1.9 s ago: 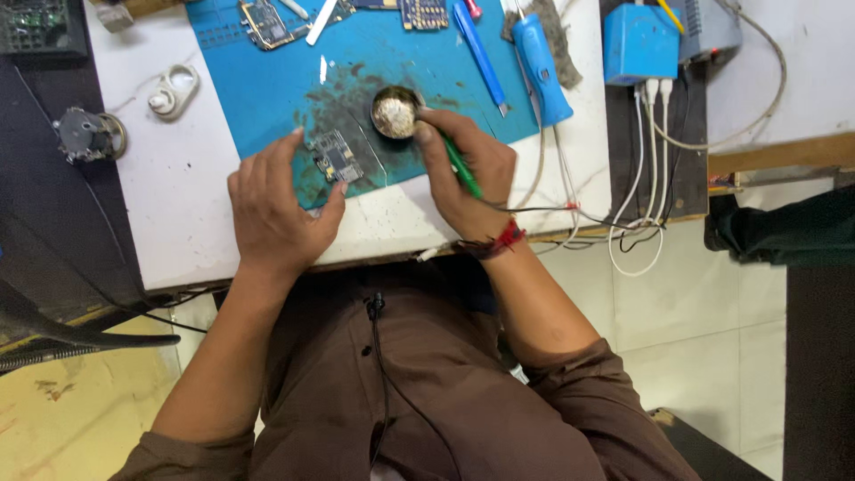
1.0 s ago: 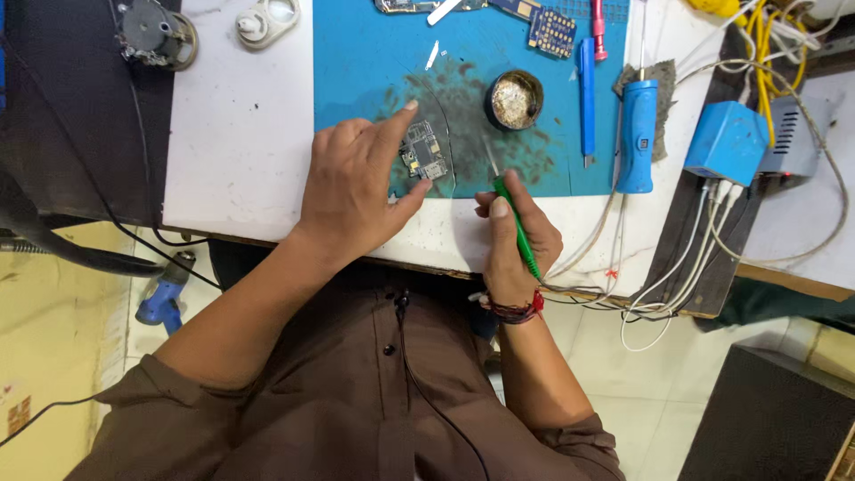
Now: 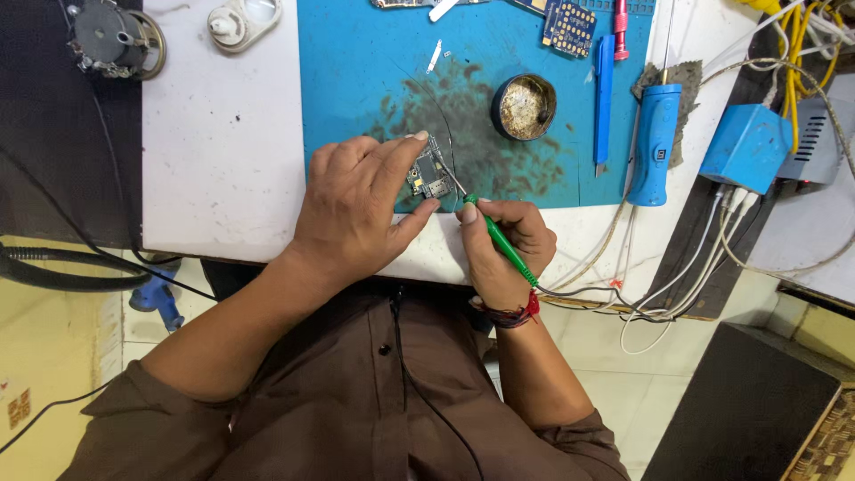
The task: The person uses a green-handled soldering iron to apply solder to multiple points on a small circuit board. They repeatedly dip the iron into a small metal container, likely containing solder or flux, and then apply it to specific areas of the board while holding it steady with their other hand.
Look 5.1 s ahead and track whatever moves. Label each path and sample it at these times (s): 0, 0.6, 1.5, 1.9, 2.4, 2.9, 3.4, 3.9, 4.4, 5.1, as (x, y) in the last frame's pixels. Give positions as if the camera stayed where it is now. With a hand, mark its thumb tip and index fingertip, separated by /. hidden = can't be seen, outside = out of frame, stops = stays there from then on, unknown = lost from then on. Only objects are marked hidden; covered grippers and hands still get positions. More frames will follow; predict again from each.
green-handled soldering iron: (486, 222) (485, 221) (544, 248) (499, 234) (490, 234) stops
left hand: (431, 205)/(420, 136) (433, 206)/(421, 137) (418, 208)/(424, 142) (416, 200)/(419, 158) (417, 196)/(422, 175) stops
right hand: (470, 208)/(483, 207) (472, 207)/(484, 206) (526, 225)/(533, 229) (488, 222)/(502, 216) (479, 221)/(490, 221) stops

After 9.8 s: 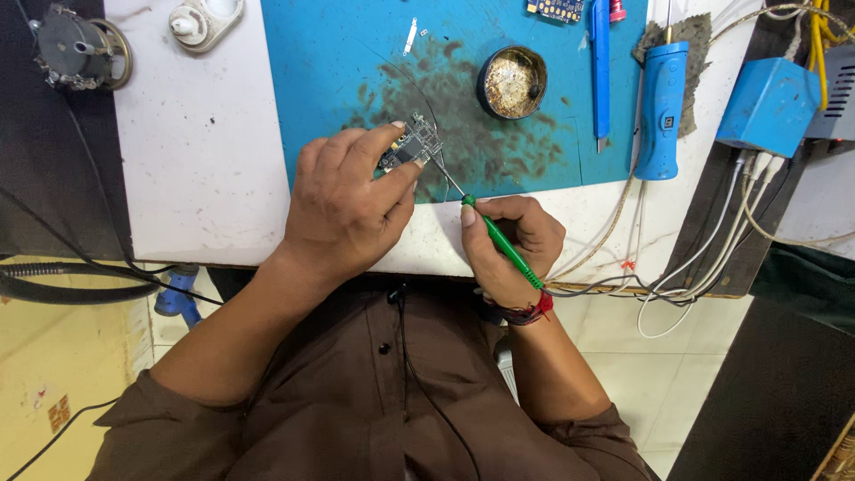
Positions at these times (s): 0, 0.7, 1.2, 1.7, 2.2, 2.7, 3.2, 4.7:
left hand: (411, 185)/(414, 164) (411, 185)/(414, 165) (410, 184)/(413, 166) (408, 183)/(413, 163) (408, 183)/(415, 164) (408, 184)/(415, 166) (409, 184)/(416, 165) (401, 181)/(396, 137)

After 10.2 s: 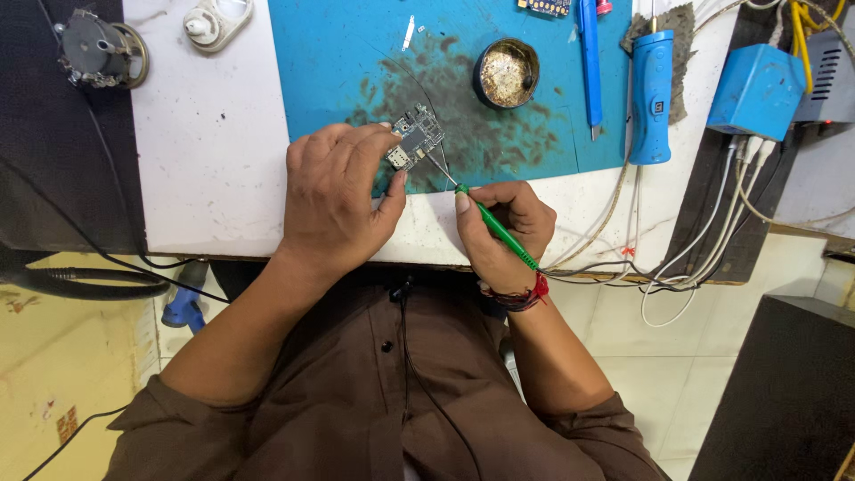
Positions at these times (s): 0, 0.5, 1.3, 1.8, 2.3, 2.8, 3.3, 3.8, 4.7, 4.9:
green-handled soldering iron: (481, 210) (480, 212) (485, 207) (506, 200) (499, 206) (542, 245) (501, 201) (504, 193) stops
small dark circuit board: (413, 138) (411, 138) (411, 133) (424, 131) (415, 136) (415, 136) (415, 136) (423, 122) (419, 120) (416, 116)
left hand: (400, 176)/(393, 135) (399, 180)/(394, 143) (400, 173)/(392, 133) (428, 177)/(412, 137) (489, 473)/(501, 425) outside/(520, 462) (435, 204)/(434, 137) (415, 169)/(413, 78) (411, 163)/(415, 83) (407, 158)/(413, 80)
right hand: (464, 194)/(475, 193) (464, 197)/(475, 198) (472, 195)/(483, 193) (492, 190)/(505, 185) (487, 186)/(498, 185) (521, 234)/(532, 231) (489, 188)/(501, 183) (489, 178)/(501, 177) stops

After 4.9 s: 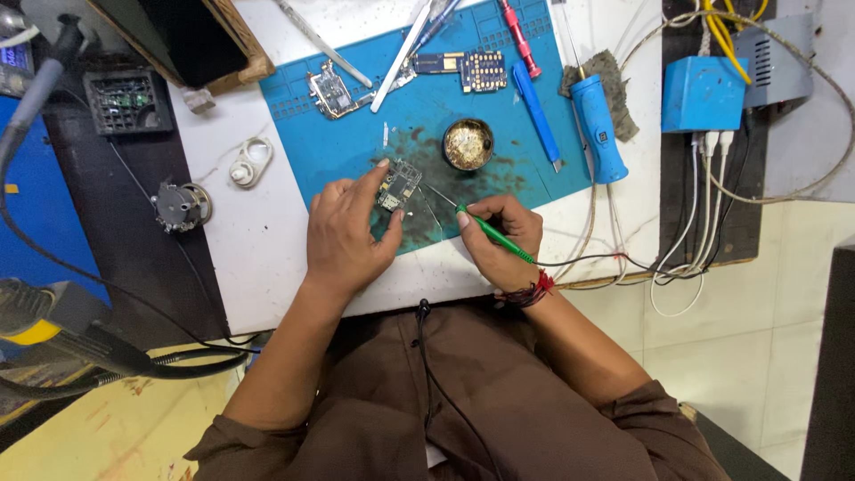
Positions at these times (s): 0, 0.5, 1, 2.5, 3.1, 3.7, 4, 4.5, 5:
green-handled soldering iron: (480, 223) (479, 223) (475, 225) (471, 228) (469, 229) (471, 228) (472, 229) (487, 230) (460, 230)
left hand: (397, 217)/(384, 162) (397, 218)/(383, 165) (397, 219)/(383, 166) (396, 219)/(382, 167) (395, 219)/(383, 168) (394, 217)/(382, 165) (396, 219)/(382, 170) (411, 218)/(398, 173) (384, 213)/(372, 163)
right hand: (464, 216)/(473, 211) (462, 218)/(471, 212) (460, 220)/(468, 215) (456, 224)/(463, 221) (453, 221)/(461, 218) (456, 223)/(465, 220) (456, 222)/(464, 221) (470, 230)/(480, 225) (439, 224)/(446, 219)

